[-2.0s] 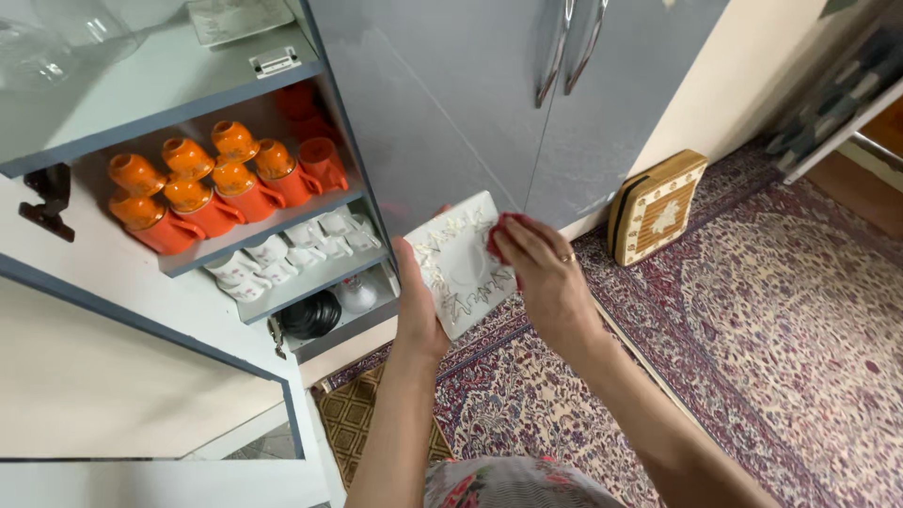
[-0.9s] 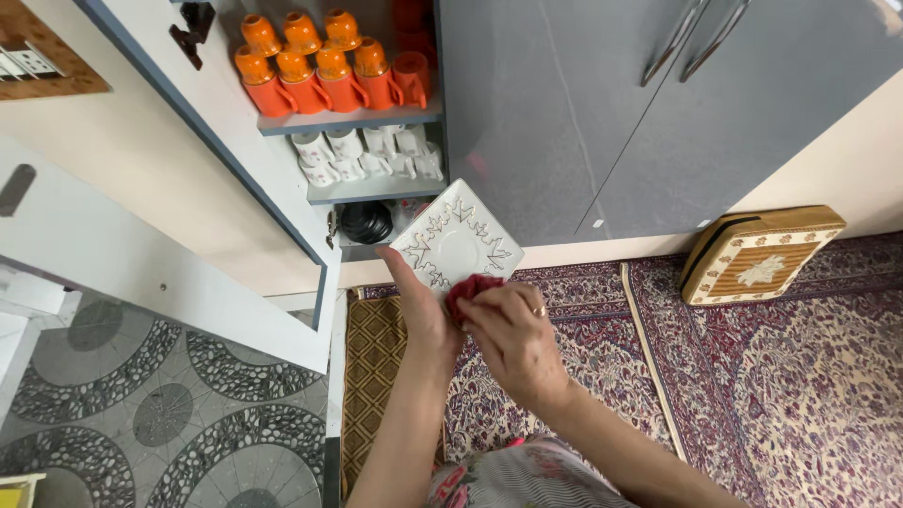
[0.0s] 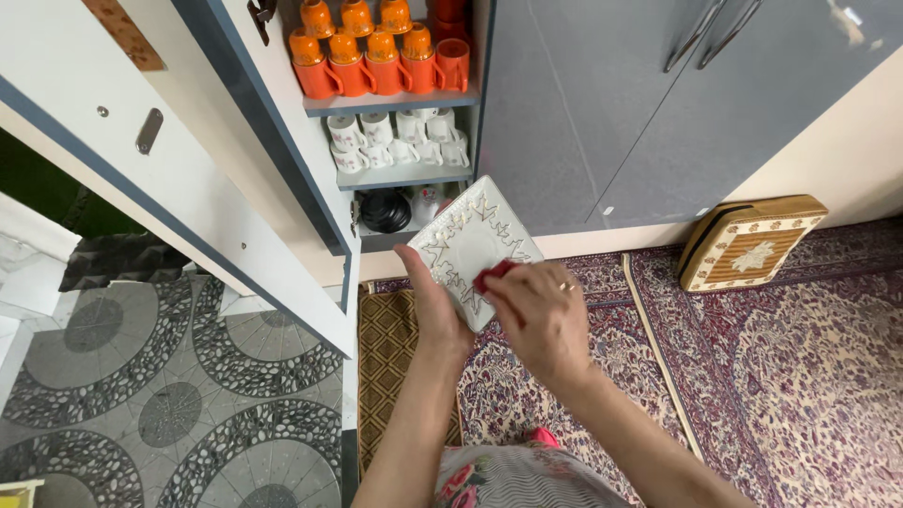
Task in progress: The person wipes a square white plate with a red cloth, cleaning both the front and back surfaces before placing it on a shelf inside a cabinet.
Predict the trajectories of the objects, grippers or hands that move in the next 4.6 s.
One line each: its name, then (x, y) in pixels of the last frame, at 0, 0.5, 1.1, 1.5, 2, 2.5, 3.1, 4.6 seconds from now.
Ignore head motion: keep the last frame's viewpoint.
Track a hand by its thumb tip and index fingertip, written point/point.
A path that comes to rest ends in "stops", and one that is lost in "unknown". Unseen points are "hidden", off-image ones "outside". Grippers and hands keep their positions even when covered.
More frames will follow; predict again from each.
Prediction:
square white plate with leaf pattern: (476, 253) (508, 257) (548, 249) (571, 260) (565, 261) (575, 256) (543, 259) (581, 278)
red cloth: (494, 277) (527, 289) (551, 295) (568, 277) (585, 265) (599, 255) (606, 263) (592, 215)
left hand: (393, 247)/(448, 208) (425, 246)/(483, 208) (466, 237)/(525, 205) (497, 248)/(554, 216) (488, 255)/(540, 214) (496, 250)/(551, 210) (465, 258)/(515, 219) (504, 271)/(559, 233)
right hand: (491, 295)/(493, 281) (524, 300)/(523, 294) (553, 321)/(548, 314) (564, 296)/(564, 287) (584, 284)/(582, 275) (598, 273)/(595, 267) (605, 282)/(601, 274) (591, 223)/(592, 215)

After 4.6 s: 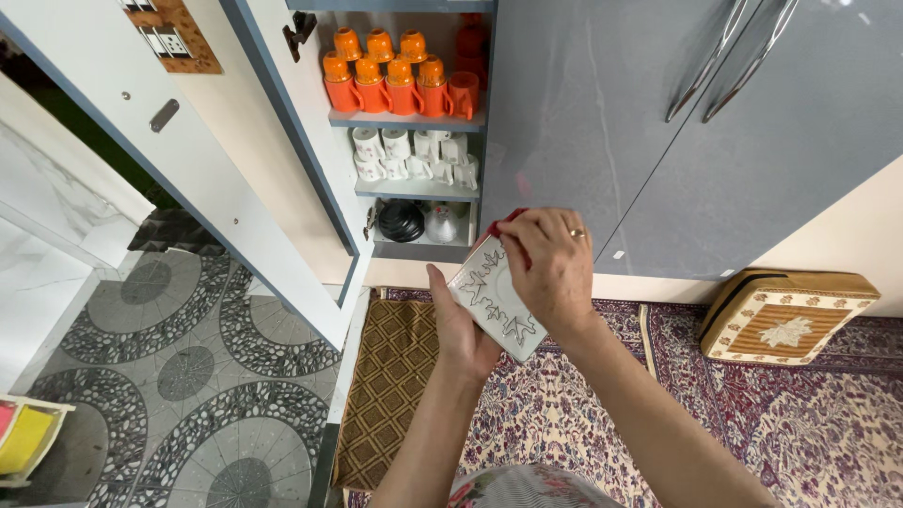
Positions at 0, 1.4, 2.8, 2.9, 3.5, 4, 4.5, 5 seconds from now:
square white plate with leaf pattern: (504, 289) (490, 278) (451, 239) (455, 237) (442, 253) (451, 257) (468, 260) (449, 257)
red cloth: (508, 227) (522, 236) (497, 309) (511, 300) (507, 314) (514, 297) (551, 264) (523, 291)
left hand: (429, 268)/(492, 244) (423, 246)/(477, 232) (385, 257)/(403, 212) (402, 260)/(401, 212) (371, 258)/(410, 225) (380, 262)/(418, 232) (397, 248)/(439, 224) (374, 264)/(411, 228)
right hand: (507, 235)/(508, 227) (518, 244)/(522, 236) (482, 305)/(484, 299) (498, 296)/(499, 290) (489, 313)/(485, 305) (497, 295)/(492, 291) (531, 254)/(531, 252) (505, 292)/(505, 284)

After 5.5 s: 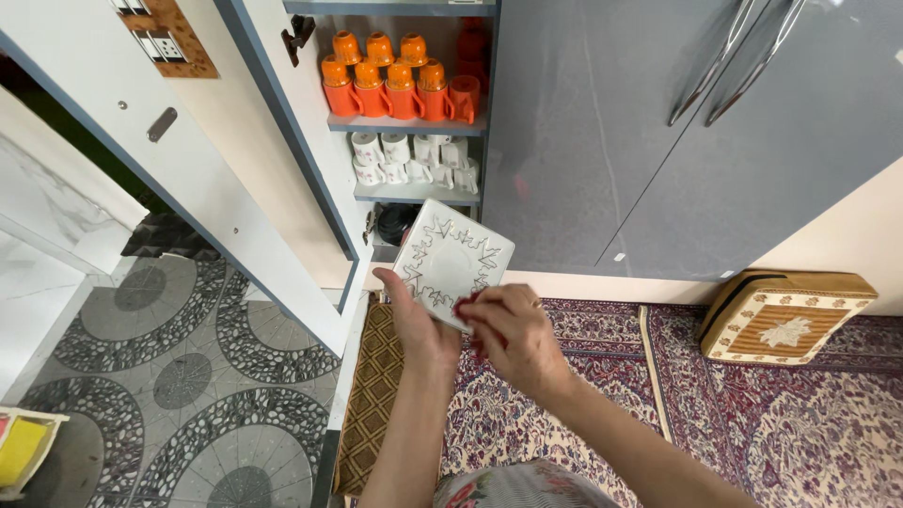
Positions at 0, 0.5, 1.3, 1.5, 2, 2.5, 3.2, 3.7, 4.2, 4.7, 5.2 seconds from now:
square white plate with leaf pattern: (453, 265) (454, 273) (461, 272) (458, 274) (456, 273) (455, 269) (474, 264) (452, 263) (431, 262) (423, 268) (434, 258)
red cloth: (473, 325) (487, 299) (488, 282) (499, 272) (502, 277) (509, 268) (550, 265) (484, 305) (446, 318) (425, 323) (446, 344)
left hand: (374, 273)/(416, 237) (381, 270)/(421, 238) (387, 273)/(431, 246) (384, 273)/(429, 243) (380, 273)/(425, 243) (381, 273)/(423, 242) (407, 252)/(447, 240) (381, 279)/(422, 251) (354, 274)/(402, 245) (342, 267)/(394, 246) (347, 265)/(403, 237)
right hand: (470, 323)/(465, 306) (487, 323)/(484, 271) (490, 296)/(478, 281) (506, 283)/(497, 263) (504, 284)/(501, 266) (501, 275)/(506, 260) (536, 267)/(532, 256) (479, 317)/(471, 301) (447, 339)/(437, 314) (423, 340)/(415, 316) (435, 334)/(438, 321)

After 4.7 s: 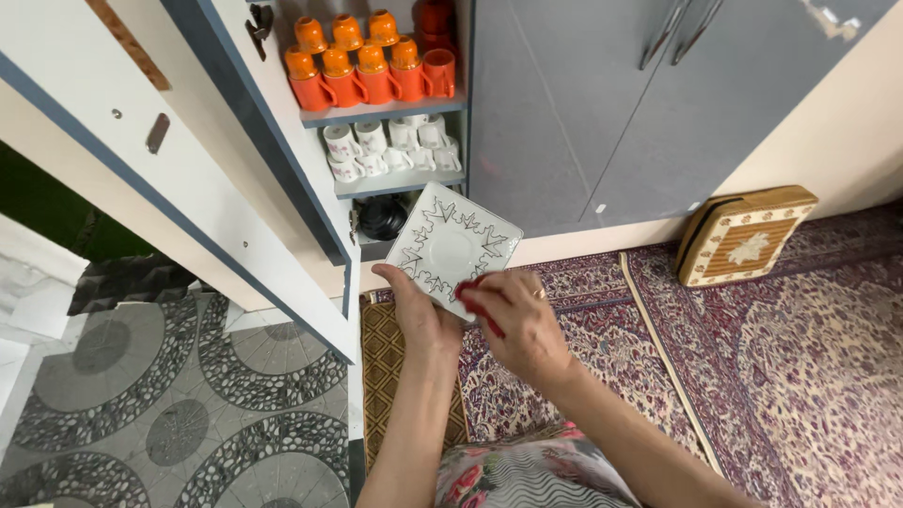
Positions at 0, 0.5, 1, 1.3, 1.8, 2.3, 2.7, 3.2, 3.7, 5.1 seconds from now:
square white plate with leaf pattern: (453, 250) (466, 237) (496, 252) (484, 248) (514, 244) (528, 258) (498, 256) (492, 252) (476, 252) (495, 261)
red cloth: (477, 302) (500, 316) (567, 238) (494, 297) (499, 244) (497, 237) (522, 218) (526, 221) (507, 245) (593, 206)
left hand: (375, 266)/(414, 236) (383, 263)/(426, 223) (425, 245)/(469, 225) (406, 252)/(452, 227) (439, 247)/(488, 238) (441, 248)/(484, 233) (426, 245)/(471, 228) (420, 244)/(460, 229) (401, 245)/(450, 227) (492, 262)/(493, 235)
right hand: (478, 319)/(466, 297) (486, 310)/(487, 297) (555, 249)/(549, 231) (494, 315)/(491, 296) (486, 292)/(483, 250) (483, 275)/(477, 228) (512, 250)/(498, 206) (518, 260)/(502, 221) (496, 279)/(481, 236) (630, 185)/(591, 175)

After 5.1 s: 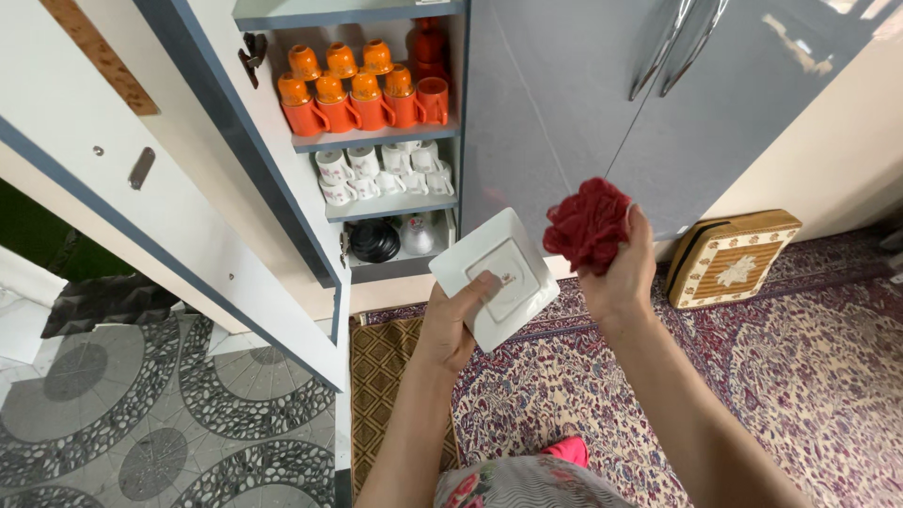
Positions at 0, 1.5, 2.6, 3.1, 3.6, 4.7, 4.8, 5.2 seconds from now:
square white plate with leaf pattern: (494, 278) (504, 307) (507, 323) (546, 279) (592, 266) (678, 279) (693, 271) (761, 143)
red cloth: (588, 226) (526, 263) (481, 286) (611, 274) (655, 296) (755, 306) (754, 294) (794, 232)
left hand: (490, 279)/(492, 253) (505, 318)/(508, 284) (505, 322)/(501, 285) (539, 301)/(530, 256) (593, 283)/(558, 246) (642, 270)/(659, 252) (658, 258)/(675, 239) (737, 137)/(740, 135)
right hand: (623, 205)/(585, 196) (518, 275)/(513, 267) (492, 299)/(483, 289) (603, 271)/(599, 262) (642, 298)/(644, 292) (761, 272)/(743, 246) (754, 264)/(742, 243) (798, 236)/(813, 222)

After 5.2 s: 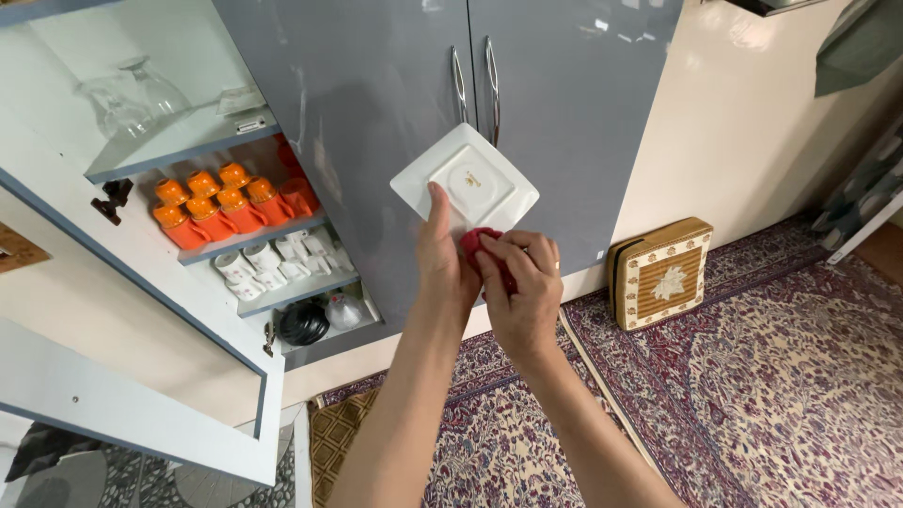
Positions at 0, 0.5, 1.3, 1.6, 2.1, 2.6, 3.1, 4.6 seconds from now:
square white plate with leaf pattern: (466, 182) (466, 224) (495, 262) (472, 248) (477, 256) (453, 268) (419, 276) (346, 257)
red cloth: (484, 251) (478, 287) (504, 246) (478, 276) (481, 272) (464, 264) (446, 254) (399, 306)
left hand: (428, 184)/(460, 177) (427, 239)/(463, 224) (453, 261)/(487, 249) (411, 255)/(464, 236) (435, 262)/(485, 253) (451, 280)/(463, 265) (424, 310)/(423, 264) (354, 276)/(346, 252)
right hand: (490, 254)/(494, 241) (480, 304)/(475, 288) (512, 256)/(509, 244) (484, 296)/(478, 281) (488, 284)/(482, 270) (473, 262)/(464, 246) (447, 255)/(441, 245) (389, 286)/(391, 276)

